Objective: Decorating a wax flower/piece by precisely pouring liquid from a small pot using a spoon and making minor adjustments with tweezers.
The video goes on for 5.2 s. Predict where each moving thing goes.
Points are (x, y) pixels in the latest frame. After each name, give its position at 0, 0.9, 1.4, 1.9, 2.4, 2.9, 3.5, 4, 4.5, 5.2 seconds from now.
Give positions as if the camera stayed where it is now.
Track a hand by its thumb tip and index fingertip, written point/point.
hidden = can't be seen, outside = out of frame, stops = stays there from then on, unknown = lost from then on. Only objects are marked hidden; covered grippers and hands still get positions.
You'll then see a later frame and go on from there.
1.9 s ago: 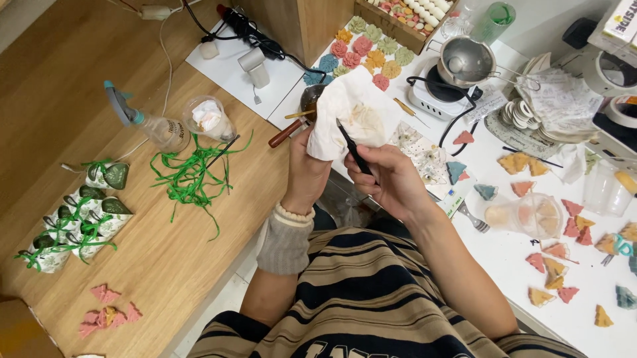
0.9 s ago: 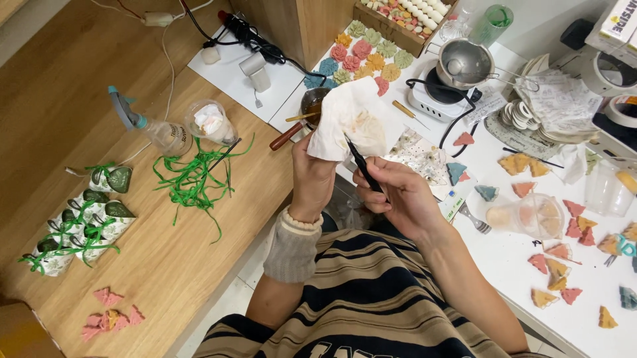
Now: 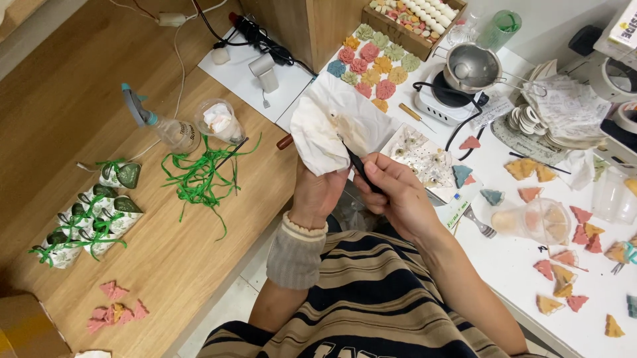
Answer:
white paper tissue: (333, 124) (260, 183) (270, 167) stops
black tweezers: (359, 166) (430, 211) (470, 230) (486, 219) stops
thin gold stirring spoon: (310, 115) (310, 115) (310, 115) (310, 115) (310, 115) (304, 123) (335, 107) (363, 92) (362, 93) (486, 58)
left hand: (326, 147)/(327, 128) (247, 190)/(261, 184) (270, 172)/(247, 168) (310, 138)/(301, 125) (299, 146)/(290, 134) (297, 150)/(290, 140) (296, 151)/(293, 143) (302, 151)/(300, 145) (303, 153)/(303, 149) (313, 152)/(313, 146)
right hand: (371, 165)/(363, 175) (449, 228)/(435, 219) (474, 243)/(476, 236) (493, 156)/(498, 168) (475, 72)/(481, 74) (314, 124)/(311, 117) (316, 95)/(315, 92) (387, 85)/(383, 85) (385, 88)/(381, 87) (505, 79)/(505, 77)

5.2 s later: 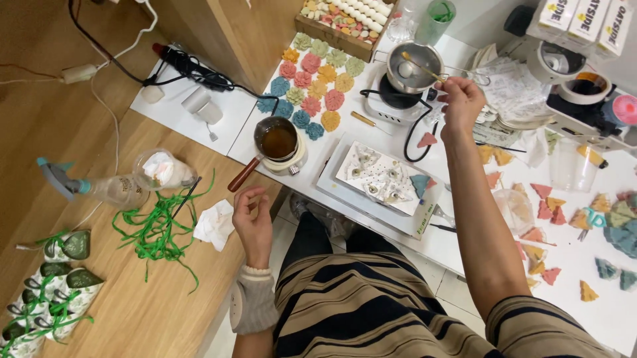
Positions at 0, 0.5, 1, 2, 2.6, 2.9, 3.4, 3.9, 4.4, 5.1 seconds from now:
thin gold stirring spoon: (424, 69) (421, 87) (416, 83) stops
steel measuring spoon with wire handle: (424, 74) (424, 74) (424, 74) (338, 115) (341, 120) (332, 124) (336, 126) (339, 126) (342, 125) (360, 130)
left hand: (265, 198)/(264, 191) (288, 181)/(287, 175) (286, 181)/(286, 176) (232, 156)/(202, 145) (238, 157)/(231, 159) (241, 160)/(240, 163) (251, 165)/(247, 164) (252, 164)/(248, 165) (255, 161)/(251, 164) (257, 166)/(255, 166)
right hand: (447, 83)/(446, 81) (436, 88)/(439, 94) (436, 74)/(440, 85) (375, 121)/(372, 129) (373, 131)/(371, 138) (369, 134)/(368, 142) (367, 135)/(366, 142) (368, 134)/(367, 143) (370, 137)/(369, 144) (401, 124)/(397, 137)

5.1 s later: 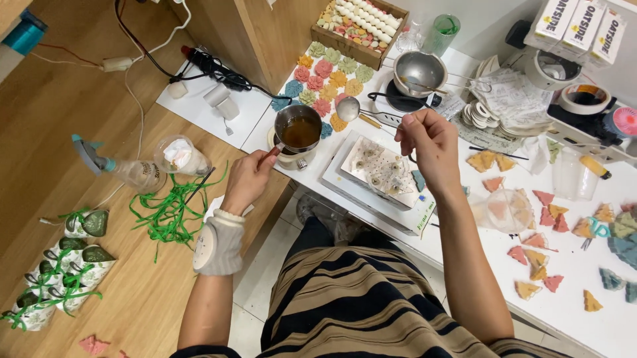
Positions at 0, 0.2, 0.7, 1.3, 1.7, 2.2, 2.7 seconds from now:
small steel pot with wooden handle: (298, 128) (309, 126) (355, 139) (360, 142) (354, 143) stops
steel measuring spoon with wire handle: (371, 114) (377, 124) (385, 126) (385, 133) (380, 133) stops
left hand: (273, 156)/(270, 157) (282, 159)/(277, 161) (326, 171)/(316, 177) (333, 177)/(325, 181) (329, 177)/(322, 181) stops
right hand: (410, 116)/(406, 129) (431, 104)/(425, 121) (401, 108)/(410, 121) (404, 103)/(408, 120) (400, 96)/(405, 117) (396, 96)/(401, 117) (395, 94)/(400, 114)

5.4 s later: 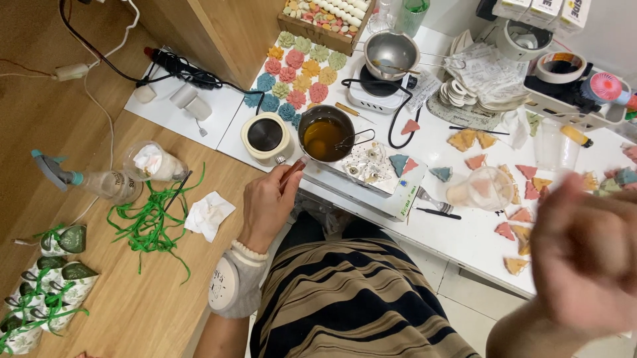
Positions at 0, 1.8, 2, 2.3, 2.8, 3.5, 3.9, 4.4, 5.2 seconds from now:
small steel pot with wooden handle: (325, 134) (330, 131) (327, 131) (321, 135) (320, 134) (320, 134) (323, 133) (307, 132) (283, 131)
steel measuring spoon with wire handle: (344, 142) (349, 139) (347, 138) (341, 143) (340, 142) (338, 136) (349, 128) (355, 123) (352, 137)
left hand: (300, 172)/(295, 172) (302, 170)/(296, 167) (302, 170)/(295, 168) (298, 174)/(291, 173) (296, 174)/(291, 174) (298, 175)/(292, 170) (300, 174)/(294, 172) (287, 170)/(282, 166) (266, 170)/(261, 168)

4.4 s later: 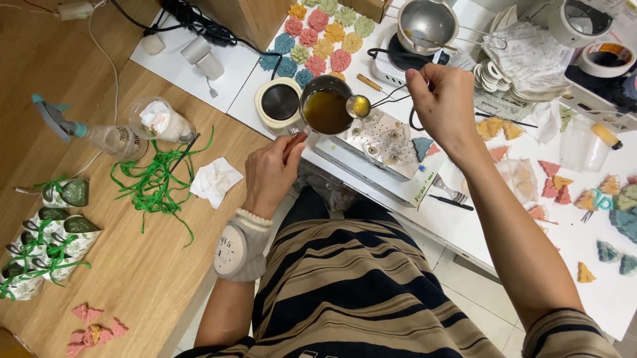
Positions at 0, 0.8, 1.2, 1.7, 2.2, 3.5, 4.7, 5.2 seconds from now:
small steel pot with wooden handle: (327, 105) (301, 102) (302, 100) (322, 101) (342, 105) (304, 101) (330, 101) (341, 104)
steel measuring spoon with wire handle: (382, 100) (376, 115) (377, 114) (376, 93) (364, 109) (378, 114) (365, 100) (367, 107)
left hand: (302, 145)/(297, 140) (280, 144)/(273, 140) (281, 142)/(275, 140) (296, 143)/(289, 139) (314, 146)/(307, 140) (283, 141)/(277, 140) (304, 143)/(300, 139) (314, 146)/(307, 143)
right hand: (411, 71)/(420, 94) (389, 109)/(404, 127) (390, 118)/(406, 135) (413, 73)/(420, 102) (378, 90)/(389, 105) (393, 101)/(403, 121) (384, 90)/(395, 112) (386, 90)/(396, 110)

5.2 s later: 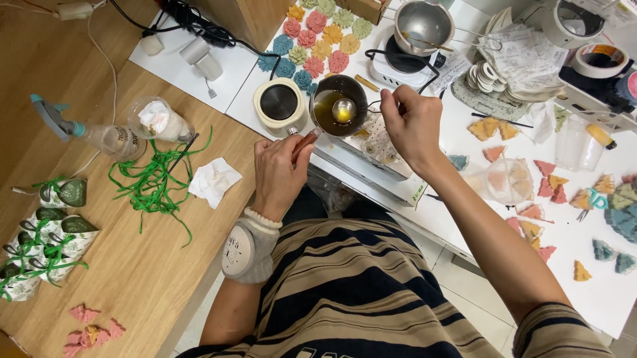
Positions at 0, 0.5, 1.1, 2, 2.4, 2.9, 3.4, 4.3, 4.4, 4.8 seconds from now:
small steel pot with wooden handle: (338, 105) (321, 108) (310, 110) (315, 106) (336, 104) (345, 99) (334, 91) (322, 94) (322, 94) (328, 94)
steel measuring spoon with wire handle: (364, 108) (378, 104) (378, 113) (376, 109) (355, 108) (372, 98) (391, 94) (393, 102) (392, 102) (397, 96)
left hand: (312, 147)/(305, 144) (298, 147)/(294, 144) (289, 148)/(286, 146) (292, 147)/(287, 145) (311, 144)/(305, 142) (319, 138)/(312, 138) (312, 128)/(309, 128) (301, 131)/(297, 131) stops
right hand: (383, 91)/(393, 111) (406, 79)/(413, 107) (395, 109)/(408, 131) (393, 112)/(406, 133) (364, 94)/(380, 109) (394, 71)/(404, 92) (417, 67)/(423, 90) (403, 102)/(419, 121) (402, 104)/(418, 123) (426, 80)/(433, 106)

